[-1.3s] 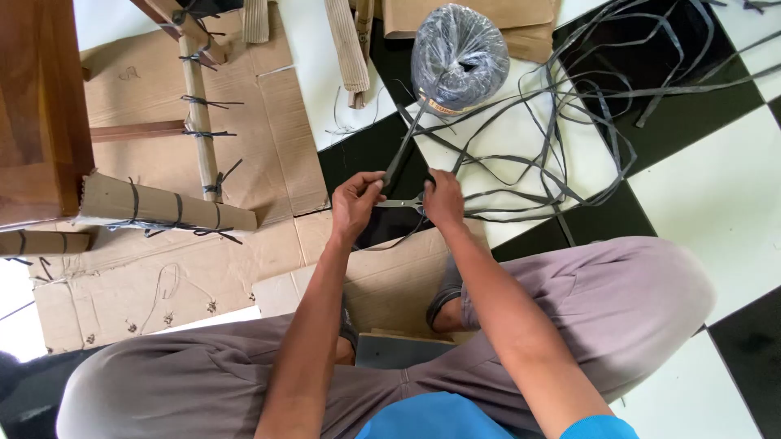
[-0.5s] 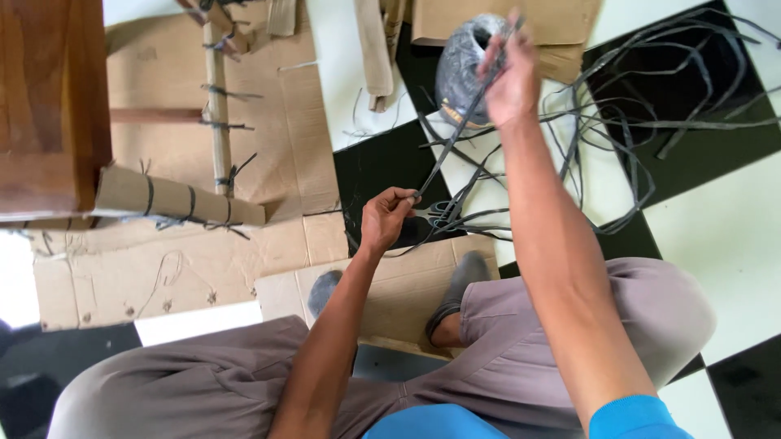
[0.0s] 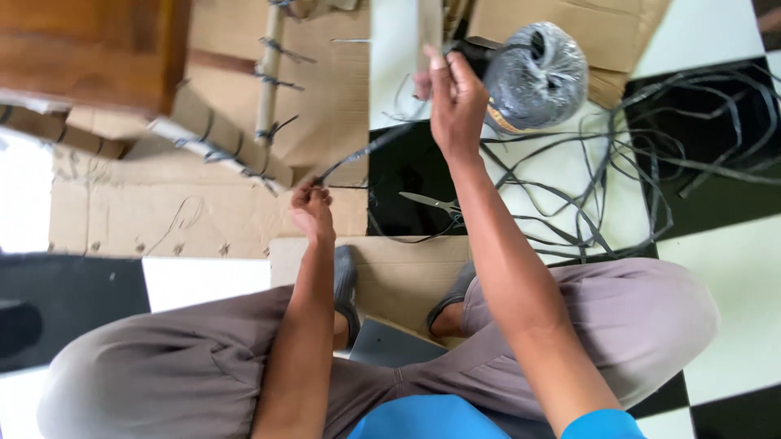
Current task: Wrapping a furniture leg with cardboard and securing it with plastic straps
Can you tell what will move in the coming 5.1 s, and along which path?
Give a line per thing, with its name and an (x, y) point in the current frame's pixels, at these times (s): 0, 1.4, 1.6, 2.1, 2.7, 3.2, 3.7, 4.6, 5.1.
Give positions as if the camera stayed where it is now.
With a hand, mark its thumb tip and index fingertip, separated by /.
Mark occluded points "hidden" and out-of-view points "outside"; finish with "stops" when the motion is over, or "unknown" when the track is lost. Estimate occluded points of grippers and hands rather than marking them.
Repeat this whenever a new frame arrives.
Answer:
gray plastic strap piece: (364, 150) (353, 152) (327, 148) (282, 169) (302, 184) (317, 181) (319, 176) (315, 183) (323, 180)
left hand: (316, 190)/(317, 180) (282, 177)/(280, 174) (286, 162)/(282, 150) (274, 184)/(269, 176) (314, 197)/(314, 197) (328, 190)/(328, 193) (333, 190)/(334, 190) (313, 189)/(313, 188) (320, 193)/(322, 197)
right hand: (433, 62)/(423, 51) (370, 157)/(369, 158) (335, 153)/(335, 151) (325, 153)/(327, 154) (333, 186)/(327, 182) (334, 193)/(326, 189) (321, 184)/(323, 184) (334, 197)/(335, 197) (344, 192)/(345, 192)

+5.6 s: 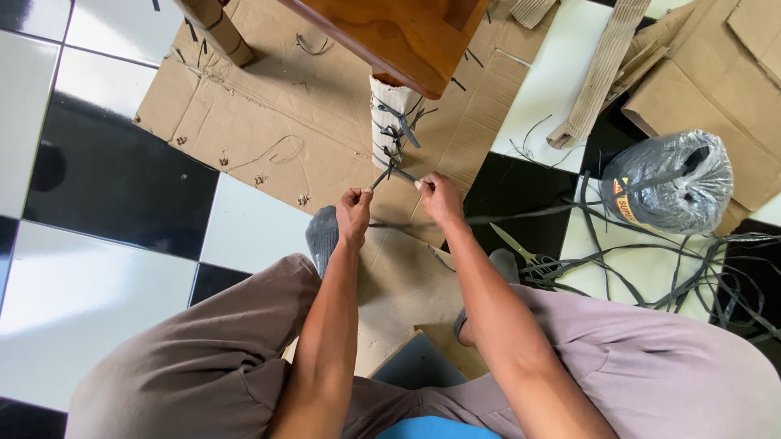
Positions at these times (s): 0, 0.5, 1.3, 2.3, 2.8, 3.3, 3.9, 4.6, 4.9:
green-handled scissors: (527, 255) (527, 255) (527, 255) (527, 255) (527, 255) (513, 239) (511, 240) (609, 200) (661, 192)
gray plastic strap piece: (390, 169) (393, 167) (386, 171) (416, 187) (446, 158) (447, 157) (409, 157) stops
left hand: (369, 190)/(369, 196) (369, 190)/(371, 195) (370, 185)/(372, 190) (403, 222)/(404, 223) (426, 215)/(428, 217) (435, 213)/(434, 213) (433, 207)/(431, 206) (438, 200)/(434, 203) (439, 202)/(435, 205)
right hand: (423, 185)/(422, 184) (420, 190)/(419, 189) (408, 199)/(409, 201) (473, 199)/(468, 202) (430, 209)/(432, 211) (503, 238)/(513, 226) (517, 257)/(535, 237) (592, 194)/(605, 186) (648, 185)/(654, 176)

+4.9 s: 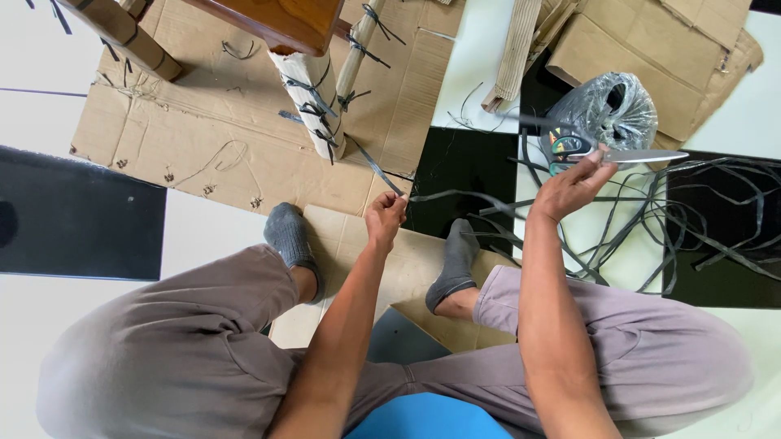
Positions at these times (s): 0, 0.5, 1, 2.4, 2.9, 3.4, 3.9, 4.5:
green-handled scissors: (604, 155) (540, 169) (592, 132) (407, 236) (404, 233) (414, 217) (411, 216) (434, 203)
gray plastic strap piece: (364, 152) (359, 157) (360, 160) (346, 167) (345, 166) (353, 162) (352, 162) (377, 162)
left hand: (405, 197)/(401, 200) (402, 195)/(398, 199) (404, 198)/(399, 206) (387, 188)/(378, 187) (387, 189)/(379, 187) (401, 198)/(392, 193) (397, 196)/(389, 192) (392, 216)/(392, 208)
right hand: (596, 151)/(600, 142) (541, 161)/(547, 154) (591, 141)/(604, 127) (414, 260)/(403, 223) (397, 248)/(396, 227) (411, 227)/(411, 213) (406, 231)/(409, 216) (415, 220)/(432, 210)

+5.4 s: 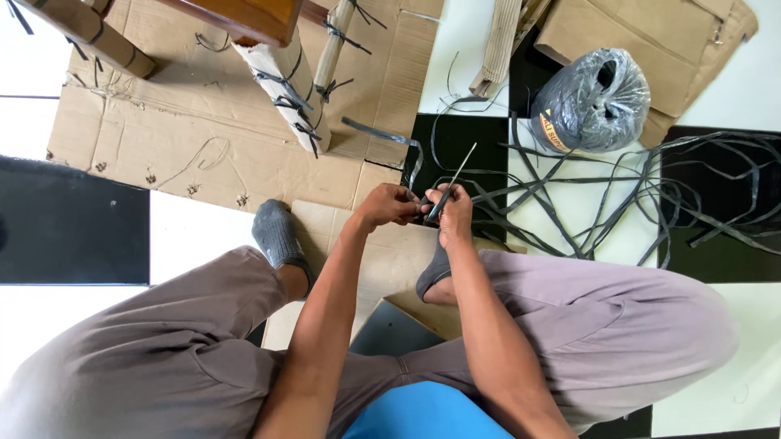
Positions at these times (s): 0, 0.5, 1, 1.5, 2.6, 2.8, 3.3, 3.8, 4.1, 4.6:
green-handled scissors: (450, 185) (447, 183) (461, 178) (468, 178) (415, 215) (422, 212) (429, 196) (427, 196) (422, 203) (406, 217)
gray plastic strap piece: (415, 145) (426, 148) (447, 142) (453, 165) (383, 246) (383, 246) (386, 247) (384, 246) (384, 247) (378, 238)
gray plastic strap piece: (423, 204) (421, 196) (427, 213) (423, 211) (374, 231) stops
left hand: (419, 206)/(417, 205) (420, 200)/(420, 197) (409, 232)/(416, 228) (398, 224)/(395, 212) (394, 160)/(403, 155) (402, 163)/(407, 158) (403, 172)/(409, 170) (402, 175)/(409, 173) (399, 174)/(405, 170) (373, 167)/(382, 174)
right hand: (428, 190)/(440, 188) (424, 191)/(435, 185) (436, 178)/(451, 178) (441, 185)/(453, 183) (398, 224)/(406, 215) (409, 221)/(410, 207) (417, 208)/(416, 195) (415, 212)/(415, 198) (408, 217)/(412, 204) (401, 245)/(412, 232)

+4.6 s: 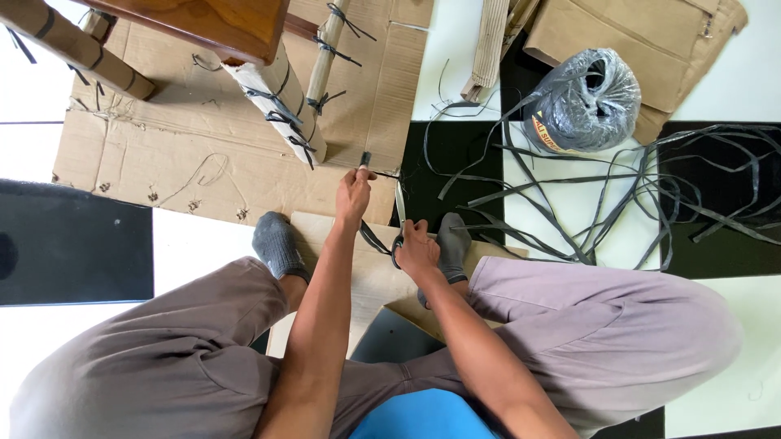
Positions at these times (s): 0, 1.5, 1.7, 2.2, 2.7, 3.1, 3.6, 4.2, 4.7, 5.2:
green-handled scissors: (402, 219) (399, 167) stops
gray plastic strap piece: (372, 240) (311, 215) (300, 217) (305, 248) stops
gray plastic strap piece: (370, 232) (334, 192) (374, 168) (364, 196) (355, 189) (366, 198) (362, 203) (365, 205) (364, 198) (359, 193)
left hand: (366, 172)/(375, 178) (298, 162)/(292, 163) (279, 168)/(278, 169) (350, 168)/(353, 166) (356, 176)/(349, 170) (373, 187)/(363, 178) (369, 182)/(363, 171) (372, 189)/(364, 184) (370, 185)/(360, 171) (361, 176)/(351, 171)
right hand: (398, 248)/(408, 234) (358, 195)/(359, 199) (379, 186)/(383, 184) (355, 191)/(359, 189) (361, 181)/(360, 181) (359, 172)/(365, 170) (370, 167)/(371, 169) (348, 174)/(356, 173) (359, 165)/(363, 171) (358, 158)/(357, 163)

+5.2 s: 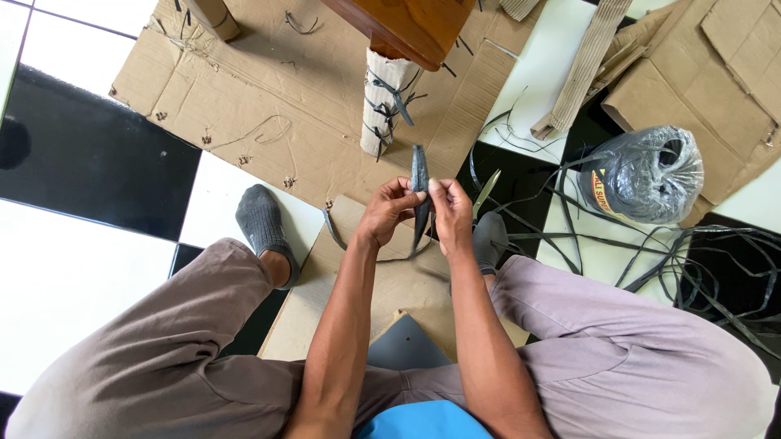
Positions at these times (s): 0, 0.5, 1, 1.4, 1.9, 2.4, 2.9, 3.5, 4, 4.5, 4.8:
gray plastic strap piece: (421, 213) (418, 214) (418, 207) (416, 216) (426, 209) (417, 199) (424, 211) (423, 196) stops
left hand: (427, 197)/(417, 190) (414, 177)/(412, 177) (403, 172)/(400, 170) (417, 184)/(412, 178) (426, 198)/(422, 186) (424, 188)/(416, 174) (426, 198)/(423, 194) (418, 188)/(414, 179) stops
right hand: (432, 181)/(428, 185) (411, 198)/(417, 194) (425, 193)/(420, 206) (418, 193)/(418, 201) (432, 183)/(432, 185) (424, 192)/(424, 190) (448, 179)/(453, 176) (427, 187)/(433, 178) (432, 185)/(431, 178) (427, 191)/(436, 173) (424, 195)/(440, 170)

